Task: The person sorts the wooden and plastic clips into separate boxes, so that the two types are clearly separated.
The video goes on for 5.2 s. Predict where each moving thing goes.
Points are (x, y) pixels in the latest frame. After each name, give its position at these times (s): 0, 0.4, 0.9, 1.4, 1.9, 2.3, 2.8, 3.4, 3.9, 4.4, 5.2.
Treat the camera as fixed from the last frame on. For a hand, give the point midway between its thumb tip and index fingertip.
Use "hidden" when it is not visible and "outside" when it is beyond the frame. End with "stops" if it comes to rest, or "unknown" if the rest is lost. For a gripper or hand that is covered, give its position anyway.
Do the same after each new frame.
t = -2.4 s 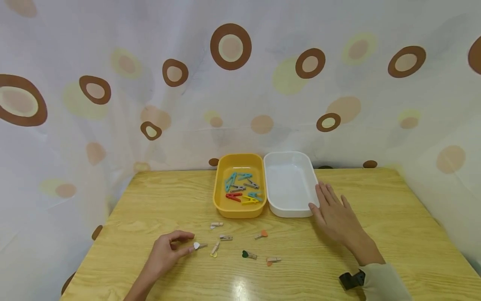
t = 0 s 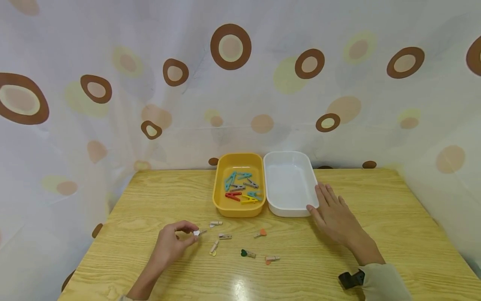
wooden clip with white heart: (199, 232) (206, 225) (227, 209) (251, 198) (272, 188) (285, 182) (290, 182) (286, 193) stops
left hand: (206, 231) (212, 222) (232, 209) (255, 197) (275, 188) (287, 181) (293, 181) (293, 181) (292, 181) (290, 185) (281, 210)

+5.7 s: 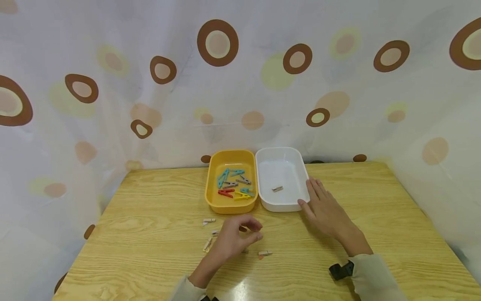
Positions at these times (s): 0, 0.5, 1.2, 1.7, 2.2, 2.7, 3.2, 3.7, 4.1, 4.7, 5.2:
wooden clip with orange heart: (265, 254) (265, 254) (265, 253) (264, 243) (263, 237) (262, 230) (264, 223) (263, 215) (264, 209) (265, 208) (268, 201)
left hand: (267, 228) (269, 247) (269, 248) (267, 239) (269, 233) (267, 227) (268, 217) (268, 211) (268, 203) (269, 204) (272, 198)

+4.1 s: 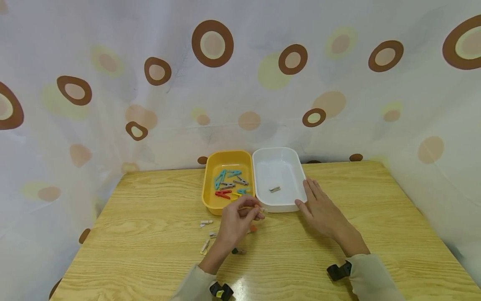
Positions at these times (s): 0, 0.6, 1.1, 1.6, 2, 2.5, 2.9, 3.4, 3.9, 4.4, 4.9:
wooden clip with orange heart: (262, 210) (262, 209) (266, 202) (273, 183) (280, 175) (286, 175) (288, 178) (288, 182) stops
left hand: (265, 204) (267, 205) (269, 199) (275, 183) (282, 175) (289, 174) (290, 177) (291, 177) (288, 174) (279, 177) (264, 189)

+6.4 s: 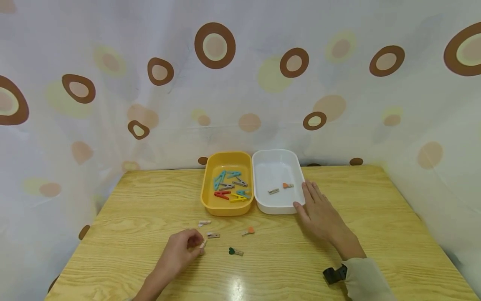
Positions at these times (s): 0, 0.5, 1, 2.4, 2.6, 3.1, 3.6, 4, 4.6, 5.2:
wooden clip with yellow heart: (203, 245) (205, 238) (213, 225) (258, 186) (264, 182) (274, 176) (277, 173) (276, 174) (273, 183) (273, 183)
left hand: (212, 244) (210, 237) (221, 222) (263, 184) (268, 180) (277, 174) stops

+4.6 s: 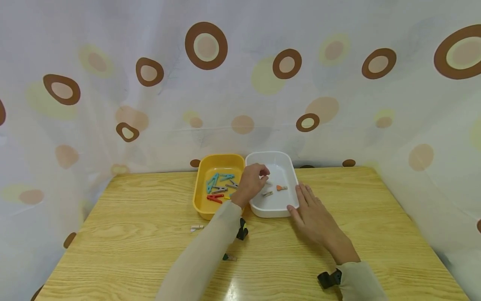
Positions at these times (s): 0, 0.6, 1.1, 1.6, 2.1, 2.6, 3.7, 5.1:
wooden clip with pale heart: (197, 227) (197, 227) (197, 227) (197, 227) (197, 227) (197, 227) (197, 227) (197, 215)
left hand: (273, 175) (273, 175) (266, 180) (250, 195) (224, 212) (205, 219) (202, 224) (201, 213)

